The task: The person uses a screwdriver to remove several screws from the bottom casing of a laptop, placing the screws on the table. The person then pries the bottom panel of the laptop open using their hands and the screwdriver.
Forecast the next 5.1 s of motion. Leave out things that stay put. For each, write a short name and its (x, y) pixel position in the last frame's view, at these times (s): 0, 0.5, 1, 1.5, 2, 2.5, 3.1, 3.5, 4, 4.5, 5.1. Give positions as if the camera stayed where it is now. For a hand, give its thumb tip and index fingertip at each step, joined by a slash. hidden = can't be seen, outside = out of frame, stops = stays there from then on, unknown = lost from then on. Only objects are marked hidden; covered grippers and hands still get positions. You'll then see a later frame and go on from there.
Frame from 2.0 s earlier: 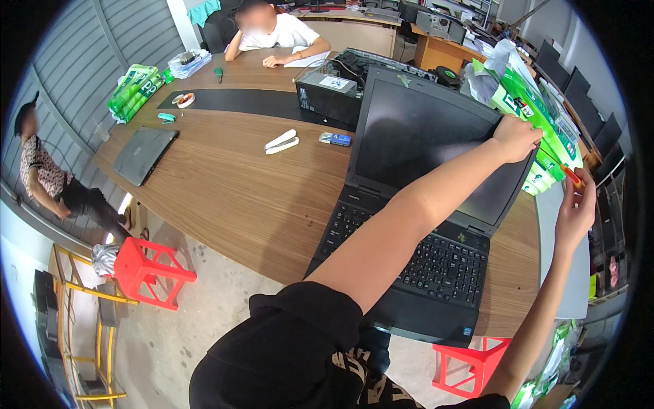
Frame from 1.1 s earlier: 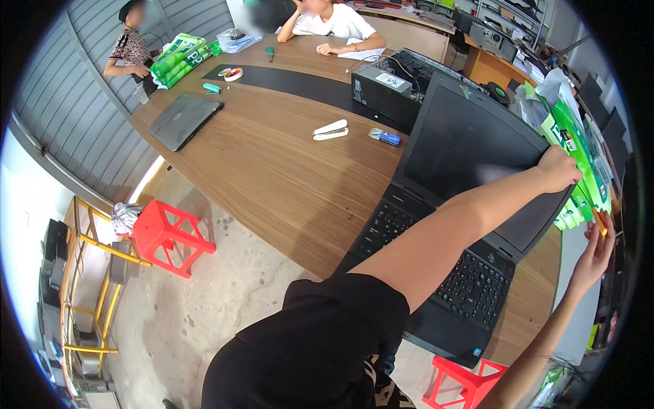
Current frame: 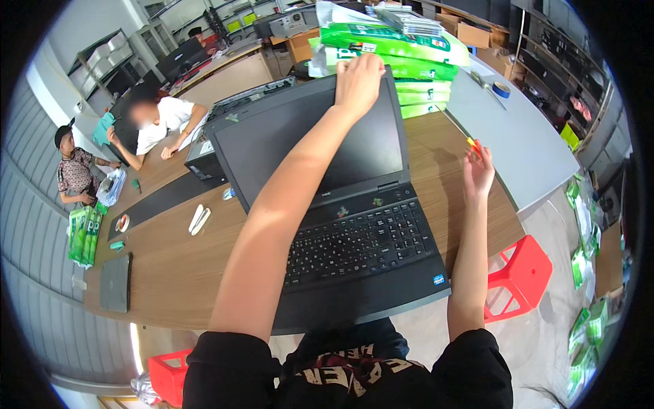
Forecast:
red and yellow screwdriver: (471, 143) (474, 148) (480, 146) (487, 140) (331, 158) (287, 201) (285, 203) (289, 194) (288, 192) (293, 195) (289, 198)
left hand: (383, 72)/(378, 68) (196, 193)/(208, 191) (223, 264)/(221, 262) (220, 260)/(223, 254) (219, 171)/(231, 160) (246, 187)/(257, 177) (245, 185)/(257, 176) (251, 189)/(258, 179) (259, 188)/(262, 175) (260, 192)/(263, 180) (270, 213)/(265, 179)
right hand: (483, 148)/(482, 146) (485, 150)/(479, 145) (488, 146)/(484, 142) (493, 128)/(484, 126) (318, 175)/(329, 164) (294, 207)/(285, 197) (291, 207)/(284, 198) (288, 201)/(288, 191) (287, 201)/(285, 192) stops

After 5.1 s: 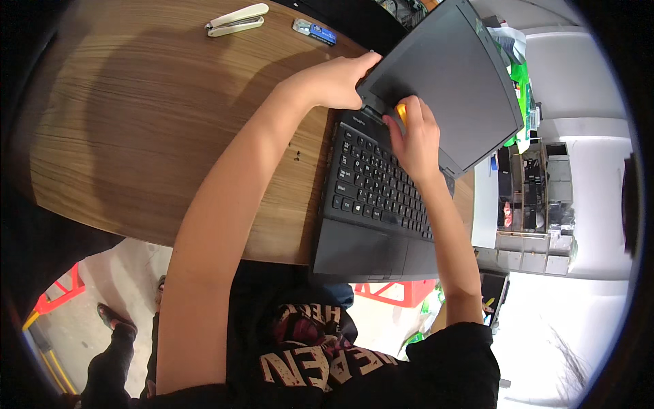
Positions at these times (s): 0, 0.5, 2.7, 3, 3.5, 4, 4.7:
black NEC laptop: (405, 143) (406, 146) (392, 144) stops
red and yellow screwdriver: (402, 112) (408, 119) (473, 154) (471, 150) (468, 148) (460, 143) (473, 166)
left hand: (355, 101)/(382, 65) (364, 95)/(375, 71) (422, 188)/(432, 174) stops
right hand: (390, 117)/(402, 107) (394, 120)/(407, 114) (512, 140)/(494, 148) (510, 131)/(493, 140) (509, 125)/(483, 129) (504, 118)/(479, 113) (510, 154)/(486, 160)

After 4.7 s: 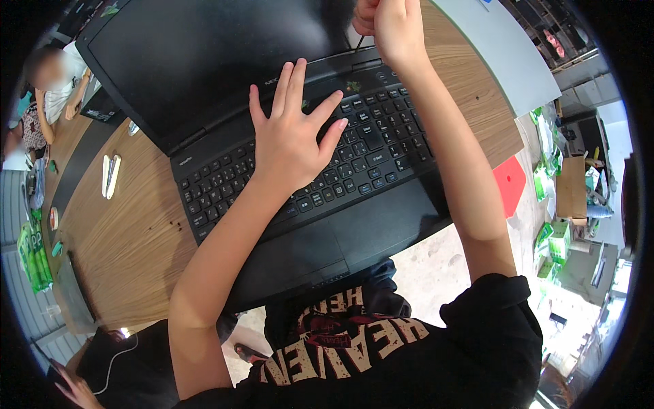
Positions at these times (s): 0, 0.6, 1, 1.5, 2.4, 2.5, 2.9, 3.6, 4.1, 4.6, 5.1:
red and yellow screwdriver: (364, 35) (368, 8) outside (416, 46) (439, 71) (435, 75) (429, 67) (422, 73) (420, 72) (425, 72) (438, 48)
left hand: (338, 122)/(339, 95) (341, 124)/(337, 95) (341, 125)/(335, 98) (343, 123)/(339, 96) (352, 120)/(343, 95) (350, 123)/(342, 96) (344, 120)/(340, 93) (342, 119)/(336, 94) (342, 123)/(338, 96) (354, 271)/(364, 221) (316, 264)/(333, 226)
right hand: outside/(375, 7) outside outside (379, 55)/(388, 41) (422, 58)/(425, 43) (427, 69)/(424, 58) (420, 59)/(423, 55) (413, 66)/(415, 60) (408, 67)/(412, 61) (408, 63)/(414, 60) (424, 32)/(421, 19)

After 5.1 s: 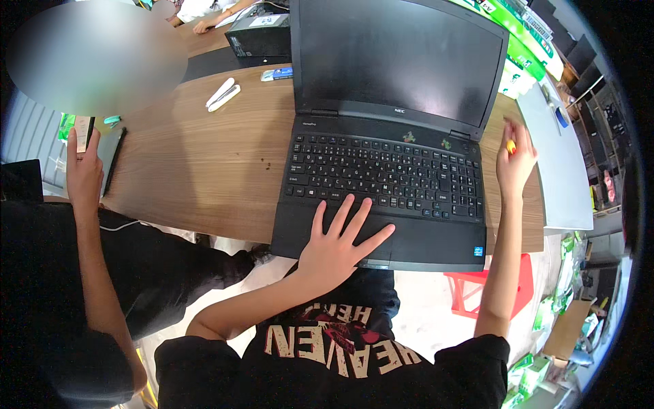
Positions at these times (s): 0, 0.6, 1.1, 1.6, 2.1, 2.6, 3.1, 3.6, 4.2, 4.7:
black NEC laptop: (393, 128) (390, 125) (368, 125) (379, 184) (380, 184) (382, 193) (385, 197) (387, 194) (399, 164) (445, 119)
red and yellow screwdriver: (510, 145) (456, 25) (524, 112) (462, 289) (428, 301) (477, 278) (477, 282) (488, 271) (532, 298) (585, 172)
left hand: (355, 259)/(394, 228) (374, 271)/(395, 227) (388, 264)/(395, 251) (360, 323)/(355, 316) (325, 251)/(345, 258) (319, 241)/(345, 266) (315, 243)/(336, 251) (307, 238)/(331, 237) (341, 183)/(331, 150) (380, 239)/(385, 235)
right hand: (506, 130)/(507, 121) (443, 14)/outside (503, 77)/(506, 60) (449, 268)/(441, 237) (415, 284)/(419, 251) (451, 271)/(474, 242) (468, 268)/(492, 241) (482, 254)/(498, 230) (491, 262)/(538, 245) (548, 150)/(569, 146)

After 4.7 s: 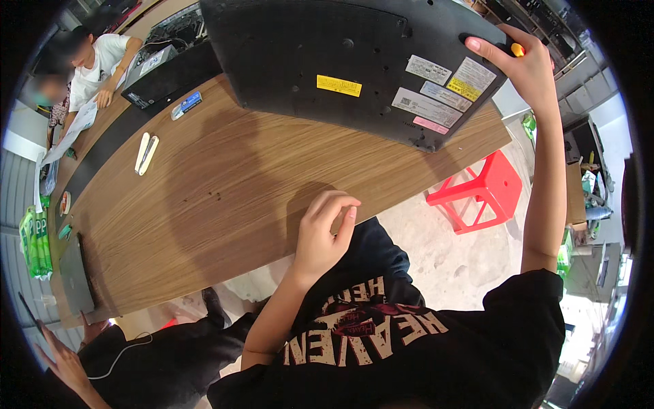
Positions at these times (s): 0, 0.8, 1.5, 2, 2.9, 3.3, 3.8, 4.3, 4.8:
black NEC laptop: (358, 66) (366, 146) (368, 168) (370, 156) (371, 158) (377, 158) (358, 146) (352, 141) (330, 136)
red and yellow screwdriver: (518, 50) (487, 168) (481, 194) (479, 195) (475, 215) (470, 227) (426, 237) (496, 112) (474, 95)
left hand: (354, 209)/(357, 202) (349, 272)/(350, 275) (358, 267)/(359, 263) (320, 249)/(345, 238) (331, 244)/(342, 230) (328, 263)/(314, 234) (306, 190)/(254, 161) (389, 232)/(357, 178) (335, 216)/(290, 166)
right hand: (472, 47)/(490, 34) (471, 151)/(467, 170) (469, 177)/(457, 194) (466, 176)/(459, 190) (462, 197)/(452, 207) (454, 212)/(443, 216) (410, 233)/(399, 226) (476, 103)/(475, 95) (458, 94)/(466, 98)

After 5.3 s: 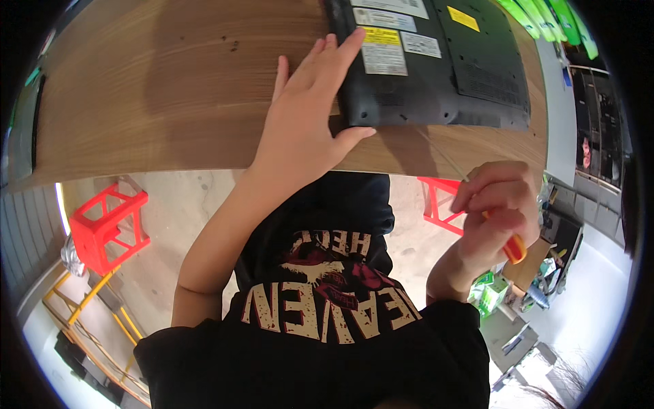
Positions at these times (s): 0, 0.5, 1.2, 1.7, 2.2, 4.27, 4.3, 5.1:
black NEC laptop: (429, 51) (406, 51) stops
red and yellow screwdriver: (488, 217) (468, 180) (449, 83) (437, 72) (441, 55) (440, 70) (442, 70) (433, 93)
left hand: (365, 129)/(362, 38) (367, 129)/(359, 38) (366, 130)/(360, 41) (341, 95)/(308, 27) (480, 83)/(505, 45) (435, 89)/(408, 52) (432, 86)/(410, 46) (441, 124)/(442, 61)
right hand: (514, 218)/(470, 203) (503, 144)/(461, 175) (491, 26)/(467, 92) (497, 77)/(471, 3) (413, 74)/(413, 43) (494, 108)/(540, 47) (496, 108)/(542, 45) (476, 113)/(506, 87)

